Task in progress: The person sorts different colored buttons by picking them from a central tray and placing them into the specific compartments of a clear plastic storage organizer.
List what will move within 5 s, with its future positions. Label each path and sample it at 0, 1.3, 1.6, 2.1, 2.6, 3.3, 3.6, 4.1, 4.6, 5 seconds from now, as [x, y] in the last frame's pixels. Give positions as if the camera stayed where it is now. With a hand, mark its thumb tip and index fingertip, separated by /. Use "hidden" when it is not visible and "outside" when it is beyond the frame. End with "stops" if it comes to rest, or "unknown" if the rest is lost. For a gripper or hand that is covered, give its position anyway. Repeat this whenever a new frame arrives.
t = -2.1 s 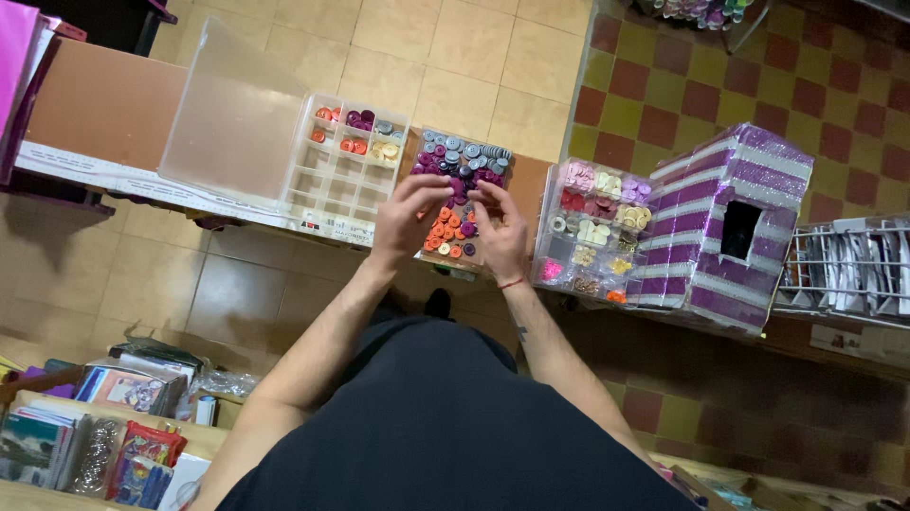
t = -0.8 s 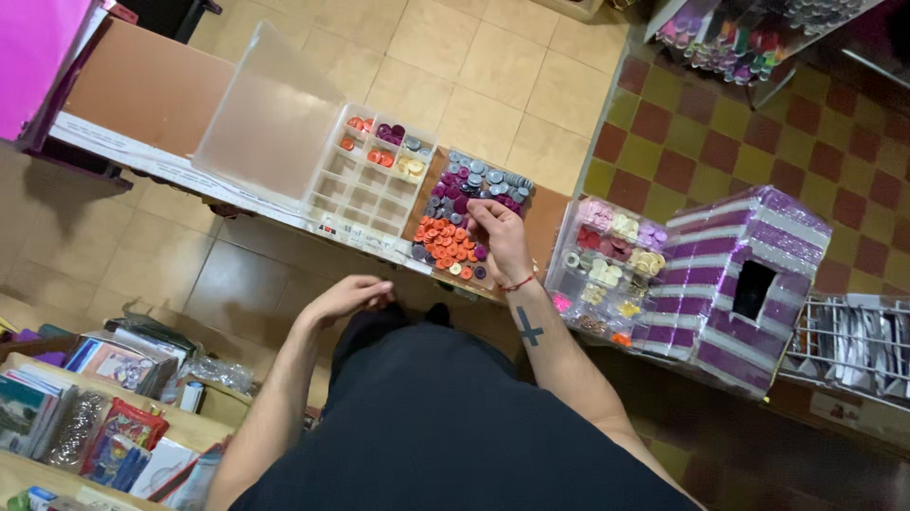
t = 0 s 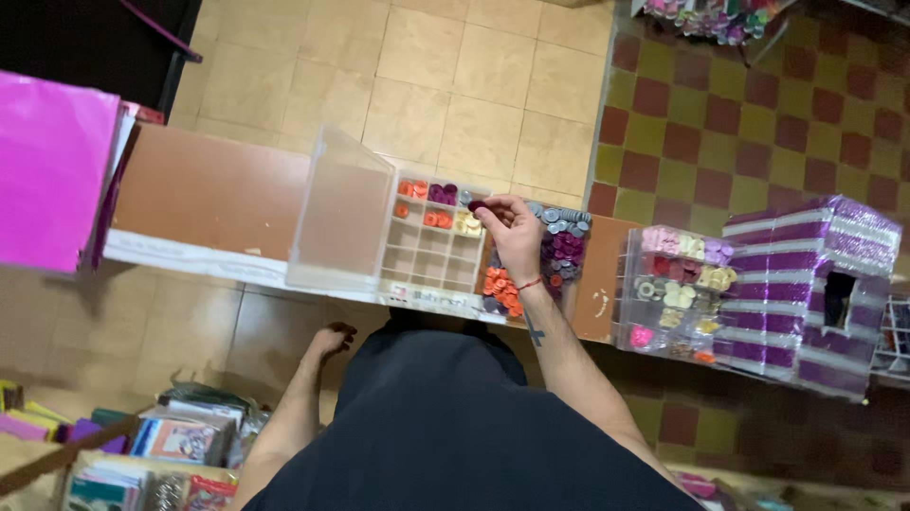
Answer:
orange button: hidden hidden hidden hidden hidden [532, 287] [529, 293] [519, 276] [495, 263] [452, 227]
left hand: [358, 326]/[359, 330] [356, 305]/[358, 307] [385, 315]/[385, 317] [484, 361]/[479, 362] [520, 279]/[533, 273] [533, 288]/[527, 278] [529, 296]/[523, 285] [495, 336]/[489, 353] [384, 352]/[379, 357] [347, 340]/[343, 345]
right hand: [478, 208]/[488, 199] [586, 251]/[589, 227] [589, 288]/[587, 262] [583, 292]/[578, 265] [574, 295]/[578, 266] [566, 297]/[562, 281] [533, 305]/[536, 294] [528, 273]/[523, 274] [499, 269]/[500, 252] [453, 228]/[461, 215]

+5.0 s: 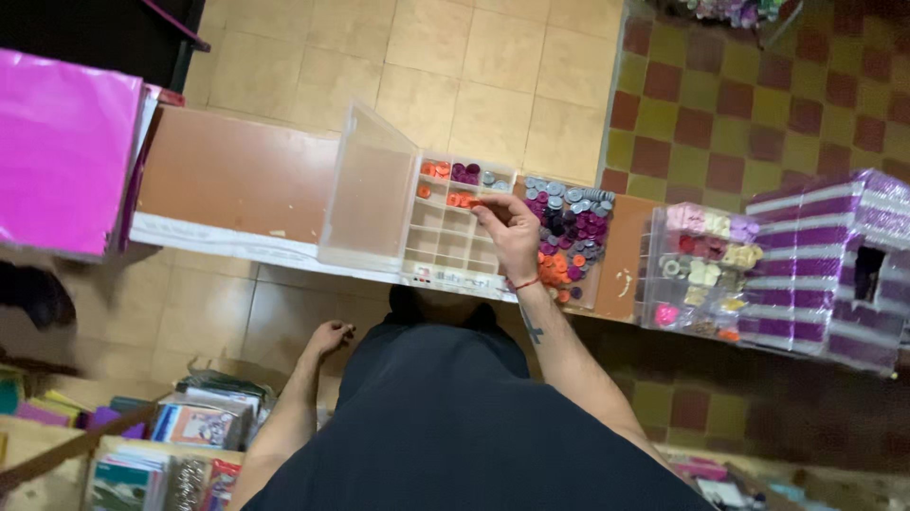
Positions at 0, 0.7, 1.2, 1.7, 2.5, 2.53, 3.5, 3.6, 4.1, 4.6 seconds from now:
left hand: [361, 325]/[357, 330] [334, 298]/[330, 310] [348, 289]/[347, 297] [424, 315]/[408, 320] [548, 276]/[539, 267] [547, 276]/[539, 267] [575, 271]/[587, 272] [585, 281]/[594, 277] [577, 277]/[585, 276] [581, 274]/[577, 259]
right hand: [473, 205]/[481, 192] [448, 186]/[443, 170] [517, 186]/[523, 171] [609, 233]/[608, 213] [600, 276]/[599, 256] [600, 276]/[599, 256] [593, 275]/[598, 256] [587, 279]/[596, 259] [589, 285]/[600, 277] [579, 275]/[588, 260]

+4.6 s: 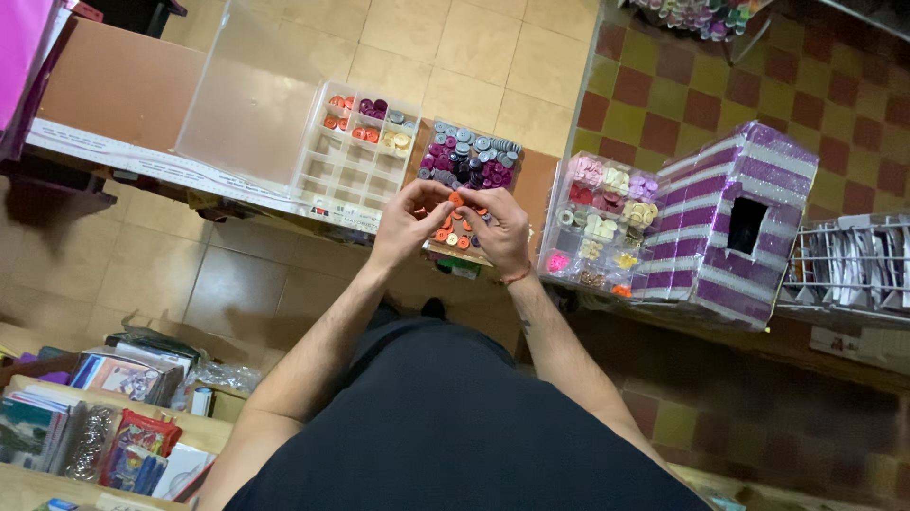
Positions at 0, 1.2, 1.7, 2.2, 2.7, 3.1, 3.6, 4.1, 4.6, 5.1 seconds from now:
orange button: [455, 200] [369, 137] [353, 133] hidden hidden hidden hidden hidden hidden hidden
left hand: [455, 204]/[452, 188] [283, 287]/[284, 293] [279, 250]/[284, 258] [276, 253]/[278, 261] [290, 250]/[290, 258] [341, 268]/[340, 269] [464, 255]/[469, 249] [478, 217]/[473, 212] [464, 216]/[470, 201] [467, 215]/[474, 209]
right hand: [455, 205]/[460, 188] [371, 137]/[378, 130] [356, 137]/[355, 131] [385, 113]/[378, 102] [505, 190]/[499, 168] [523, 229]/[523, 202] [516, 238]/[514, 206] [511, 239]/[512, 206] [516, 242]/[519, 209] [495, 223]/[489, 205]

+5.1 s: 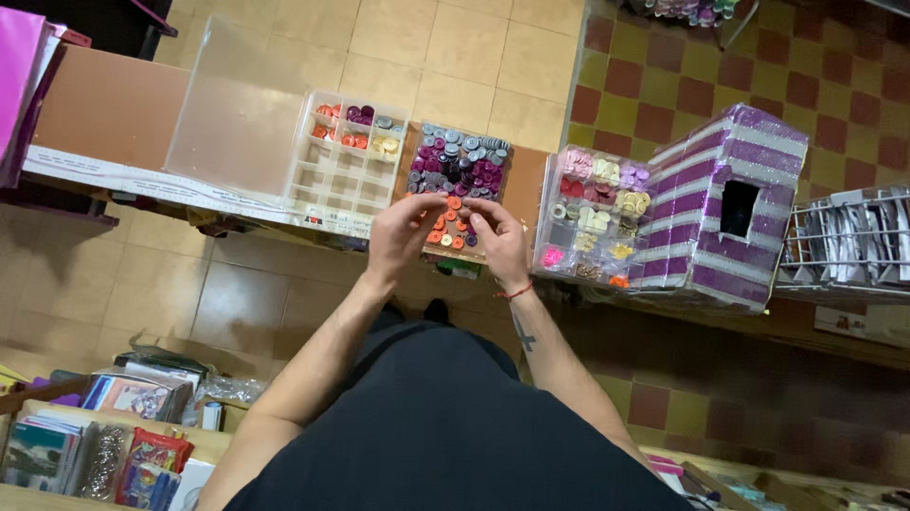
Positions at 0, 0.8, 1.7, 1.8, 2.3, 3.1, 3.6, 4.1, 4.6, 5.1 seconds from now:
orange button: [454, 203] [448, 204] [436, 191] [435, 187] [402, 164] [338, 132] hidden hidden hidden hidden
left hand: [444, 208]/[450, 202] [444, 205]/[440, 195] [393, 267]/[392, 285] [378, 276]/[378, 290] [323, 290]/[325, 297] [259, 260]/[265, 268] [267, 260]/[273, 268] [294, 255]/[294, 261] [327, 267]/[327, 273] [412, 275]/[414, 283]
right hand: [473, 216]/[466, 198] [447, 215]/[450, 191] [443, 194]/[439, 189] [440, 190]/[436, 181] [397, 171]/[405, 155] [342, 139]/[342, 131] [346, 116]/[336, 106] [487, 173]/[486, 155] [509, 212]/[510, 188] [503, 213]/[506, 189]

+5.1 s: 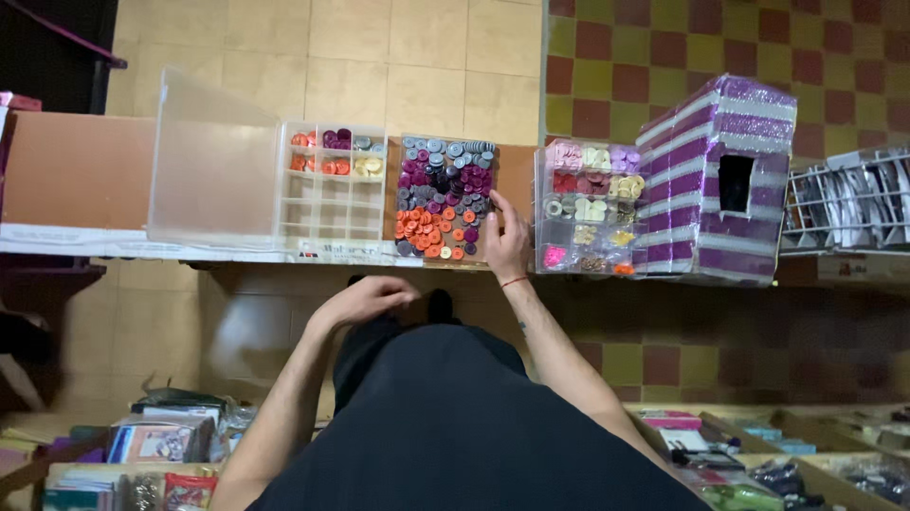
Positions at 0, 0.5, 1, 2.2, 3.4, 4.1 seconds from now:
purple button: hidden hidden [458, 196] [447, 199] [351, 160] [333, 143]
left hand: [411, 298]/[414, 303] [454, 201]/[444, 200] [459, 200]/[456, 195] [423, 281]/[428, 285] [308, 310]/[305, 319] [289, 291]/[292, 298]
right hand: [491, 216]/[491, 192] [491, 218]/[491, 195] [492, 217]/[491, 193] [458, 198]/[452, 190] [355, 162]/[361, 150] [329, 146]/[343, 131]

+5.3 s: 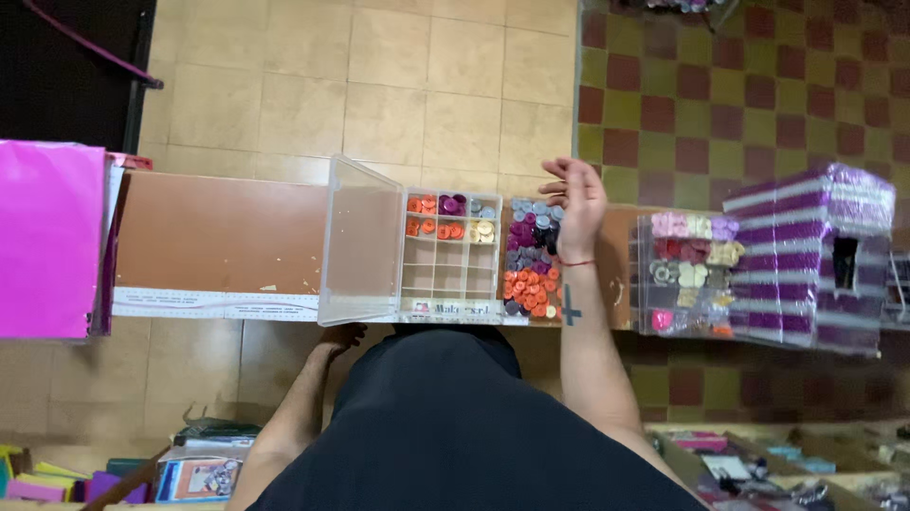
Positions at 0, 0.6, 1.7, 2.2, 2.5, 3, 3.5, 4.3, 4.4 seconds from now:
purple button: hidden hidden hidden [544, 254] [559, 263] [585, 267] [583, 279] [512, 249] [500, 240]
left hand: [371, 321]/[370, 324] [389, 322]/[384, 321] [544, 268]/[541, 263] [545, 260]/[542, 253] [553, 262]/[548, 248] [577, 276]/[592, 273] [541, 349]/[539, 351] [403, 364]/[403, 368] [395, 353]/[393, 356]
right hand: [575, 164]/[561, 160] [626, 255]/[608, 247] [583, 276]/[594, 253] [584, 281]/[596, 255] [593, 278]/[597, 252] [588, 270]/[583, 257] [581, 286]/[588, 278] [519, 251]/[516, 243] [508, 241]/[506, 236]

